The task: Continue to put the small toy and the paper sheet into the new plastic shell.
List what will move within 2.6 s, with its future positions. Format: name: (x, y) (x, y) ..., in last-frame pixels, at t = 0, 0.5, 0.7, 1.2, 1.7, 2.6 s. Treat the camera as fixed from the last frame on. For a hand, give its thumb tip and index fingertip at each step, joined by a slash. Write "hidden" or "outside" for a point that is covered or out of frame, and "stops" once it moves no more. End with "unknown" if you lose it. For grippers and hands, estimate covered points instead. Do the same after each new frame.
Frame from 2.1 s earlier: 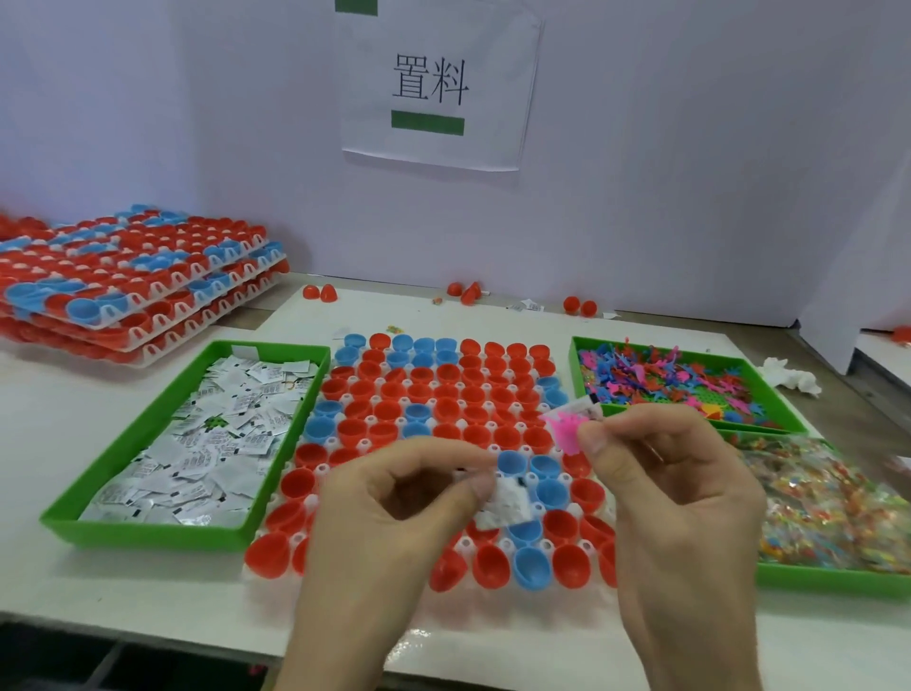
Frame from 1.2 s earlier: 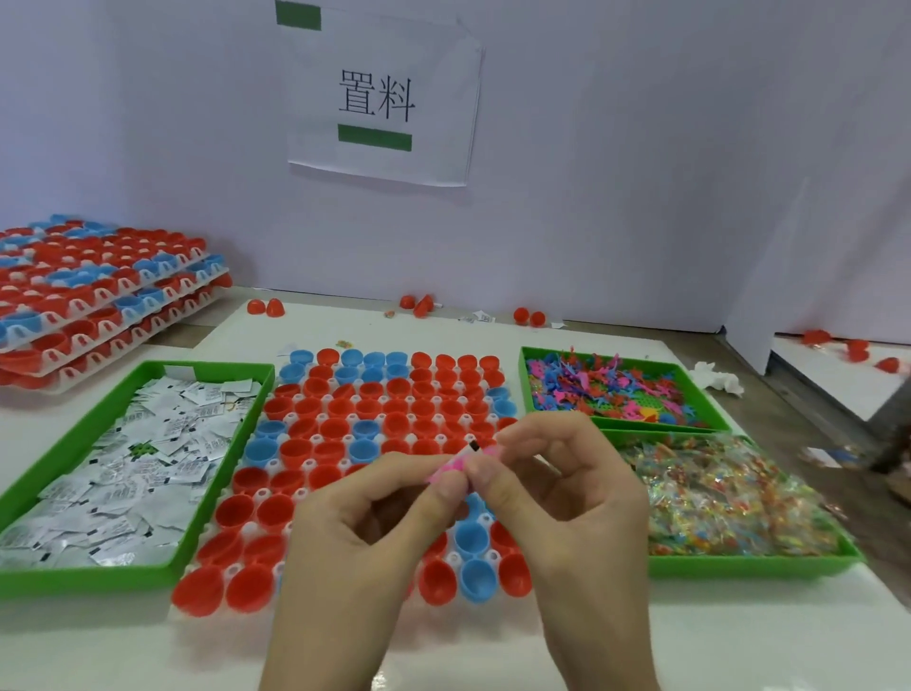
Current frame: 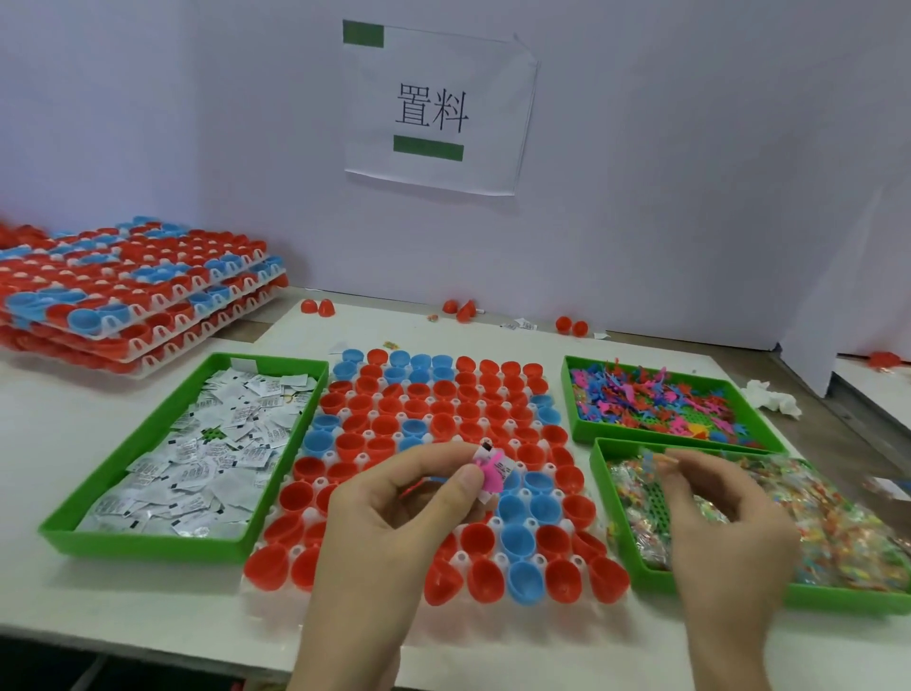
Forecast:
pink toy with paper sheet: (491, 467) (484, 479) (503, 484) (487, 480) (450, 477) (353, 453)
clear packet of colorful bits: (653, 463) (518, 470) (520, 465) (504, 468) hidden hidden
left hand: (484, 487)/(483, 441) (482, 490)/(490, 458) (500, 498)/(512, 467) (484, 482)/(493, 462) (456, 486)/(445, 455) (349, 477)/(332, 452)
right hand: (657, 465)/(666, 448) (529, 465)/(528, 437) (520, 467)/(518, 439) (497, 483)/(492, 454) (617, 446)/(619, 442) (336, 487)/(336, 452)

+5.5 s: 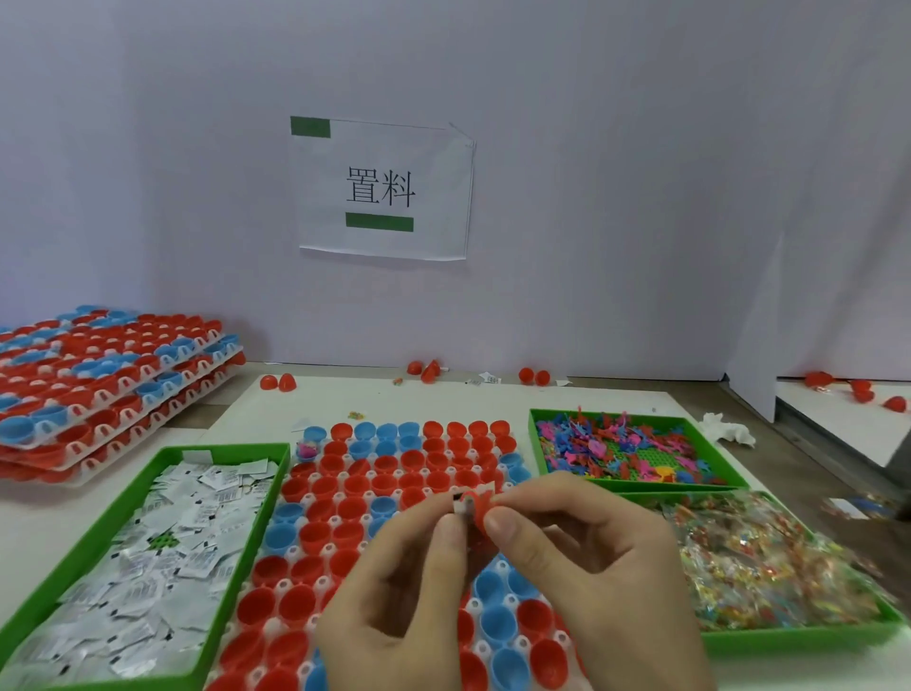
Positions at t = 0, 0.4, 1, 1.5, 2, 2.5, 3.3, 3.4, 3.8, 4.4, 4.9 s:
red toy with paper sheet: (475, 503) (477, 532) (426, 530) (460, 541) (482, 569) (451, 582) (430, 587) (413, 592) (352, 413) (329, 447) (328, 446)
clear packet of colorful bits: hidden hidden hidden (567, 512) (488, 544) hidden hidden hidden hidden hidden hidden
right hand: (488, 558)/(480, 528) (506, 551)/(485, 547) (609, 582)/(597, 563) (573, 516)/(582, 494) (500, 555)/(497, 535) (445, 611)/(469, 558) (440, 586)/(422, 569) (421, 584)/(405, 565) (353, 419)/(352, 406) (333, 445)/(329, 438) (330, 441)/(327, 427)

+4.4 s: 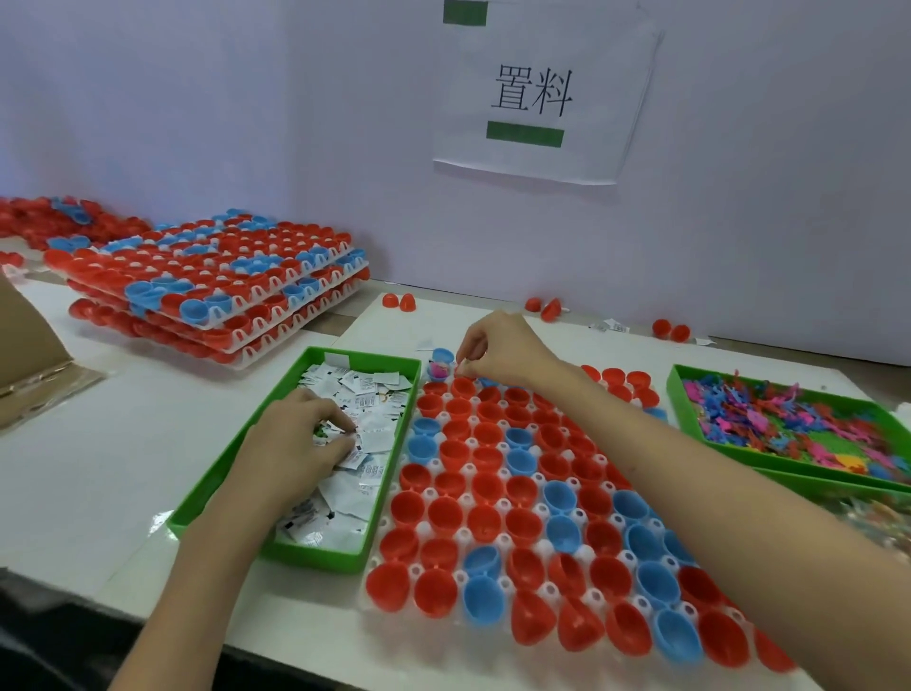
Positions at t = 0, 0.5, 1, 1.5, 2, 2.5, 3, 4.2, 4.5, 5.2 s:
white paper sheet: hidden hidden (341, 430) (316, 404) (332, 422) (329, 412) (330, 398) (703, 454) (708, 460) (676, 472)
pink plastic toy: hidden hidden hidden hidden (783, 421) (706, 380) (734, 392) (745, 464) (748, 466) (697, 464)
left hand: (356, 437)/(356, 430) (355, 436)/(354, 432) (340, 420)/(348, 426) (301, 389)/(309, 384) (338, 413)/(336, 400) (318, 418)/(310, 406) (345, 389)/(327, 403) (745, 470)/(734, 409) (767, 449)/(768, 410) (700, 476)/(716, 431)
right hand: (465, 369)/(461, 361) (464, 364)/(461, 350) (758, 439)/(756, 432) (787, 442)/(779, 422) (785, 417)/(779, 403) (705, 380)/(714, 349) (740, 422)/(739, 349) (754, 488)/(767, 452) (762, 492)/(761, 465) (700, 480)/(698, 476)

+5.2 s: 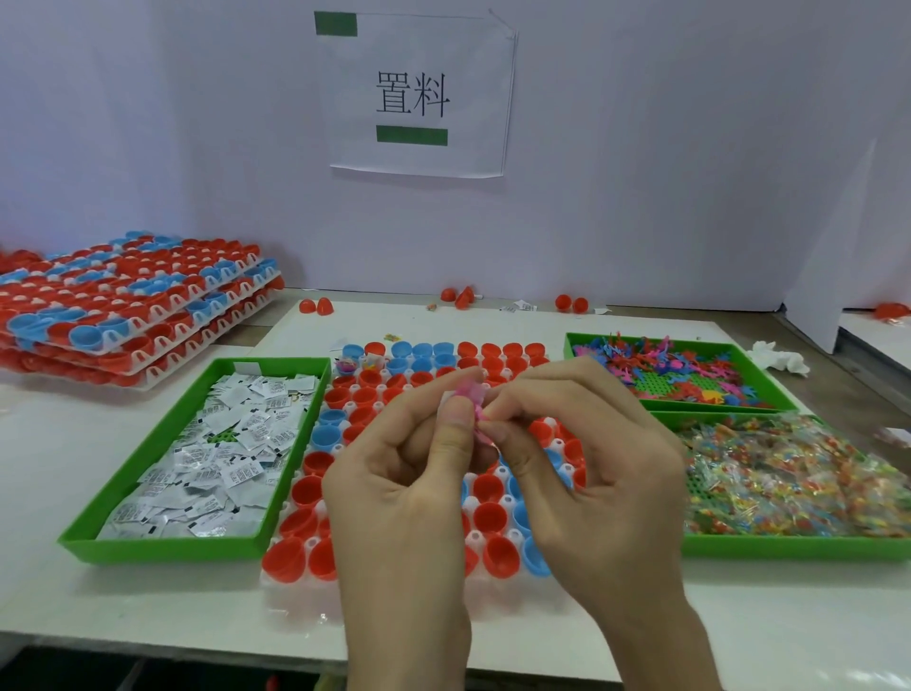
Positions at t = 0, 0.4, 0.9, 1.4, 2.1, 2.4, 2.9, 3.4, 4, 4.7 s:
white paper sheet: (448, 402) (455, 417) (462, 436) (449, 441) (430, 447) (426, 461) (463, 505) (447, 440) (478, 416) (450, 419)
pink plastic toy: (477, 396) (502, 392) (503, 409) (502, 426) (481, 439) (490, 458) (493, 472) (527, 418) (494, 432) (467, 430)
left hand: (465, 402)/(477, 366) (494, 398)/(520, 364) (515, 420)/(532, 401) (484, 426)/(507, 415) (492, 440)/(497, 422) (475, 450)/(503, 442) (501, 460)/(527, 446) (448, 423)/(471, 373) (493, 416)/(526, 370) (465, 425)/(480, 376)
right hand: (493, 410)/(489, 408) (497, 398)/(499, 413) (520, 404)/(517, 462) (511, 413)/(563, 454) (492, 437)/(480, 454) (511, 451)/(501, 462) (530, 455)/(545, 512) (551, 421)/(542, 466) (506, 424)/(495, 461) (661, 490)/(637, 470)

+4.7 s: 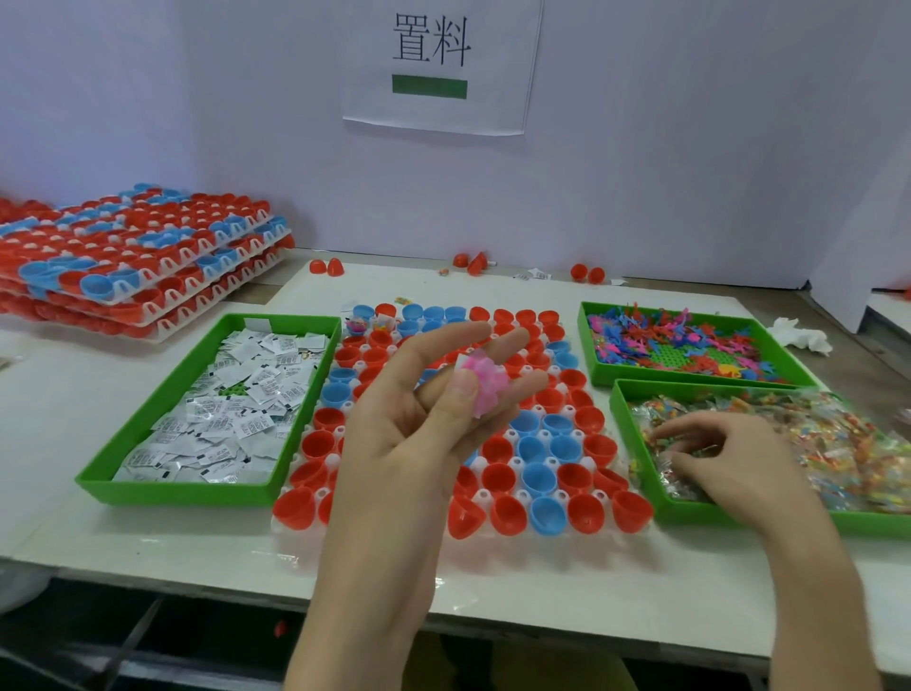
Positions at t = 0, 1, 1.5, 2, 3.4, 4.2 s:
white paper sheet: (467, 370) (525, 416) (497, 405) (471, 404) hidden hidden
pink plastic toy: (484, 382) (537, 398) (512, 404) (479, 403) (394, 320) (400, 318)
clear packet of colorful bits: (662, 449) (541, 402) (507, 407) hidden hidden hidden
left hand: (483, 376)/(500, 327) (524, 392)/(548, 357) (553, 406)/(524, 325) (533, 405)/(522, 339) (278, 398)/(269, 368) (282, 401)/(279, 380)
right hand: (671, 460)/(648, 438) (533, 377)/(546, 360) (514, 382)/(491, 373) (492, 411)/(482, 388) (404, 320)/(403, 321) (411, 315)/(402, 316)

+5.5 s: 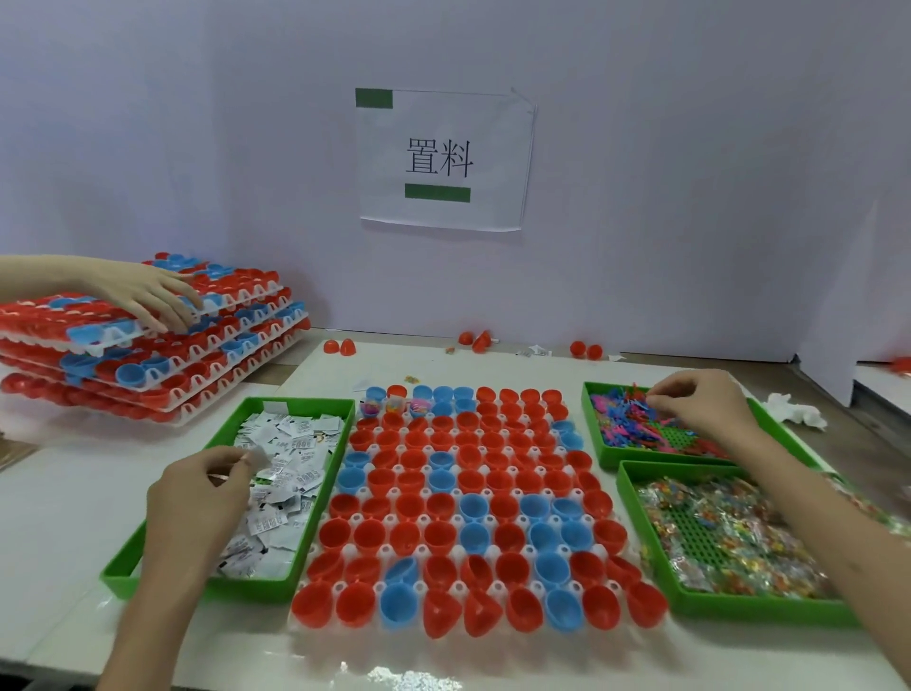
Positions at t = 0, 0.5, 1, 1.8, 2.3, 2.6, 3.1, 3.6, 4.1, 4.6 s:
white paper sheet: (255, 459) (268, 471) (262, 457) (530, 468) (545, 473) (481, 477) (482, 476) (500, 493) (536, 497) (529, 494)
red plastic toy: hidden hidden hidden (589, 459) (555, 473) (481, 475) (482, 478) (500, 494) (537, 500) (533, 502)
clear packet of colorful bits: hidden hidden hidden hidden hidden hidden hidden (657, 508) (547, 477) (534, 487)
left hand: (260, 447)/(262, 456) (278, 456)/(267, 476) (269, 448)/(269, 443) (532, 456)/(533, 437) (562, 498)/(566, 455) (485, 487)/(485, 457) (487, 477)/(500, 458) (501, 485)/(512, 463) (538, 508)/(542, 491) (542, 510)/(525, 475)
right hand: (645, 400)/(647, 400) (626, 437)/(624, 428) (629, 422)/(629, 423) (609, 441)/(592, 395) (561, 458)/(566, 433) (661, 515)/(659, 509) (652, 524)/(650, 526) (655, 502)/(660, 515) (559, 470)/(552, 465) (545, 482)/(532, 471)

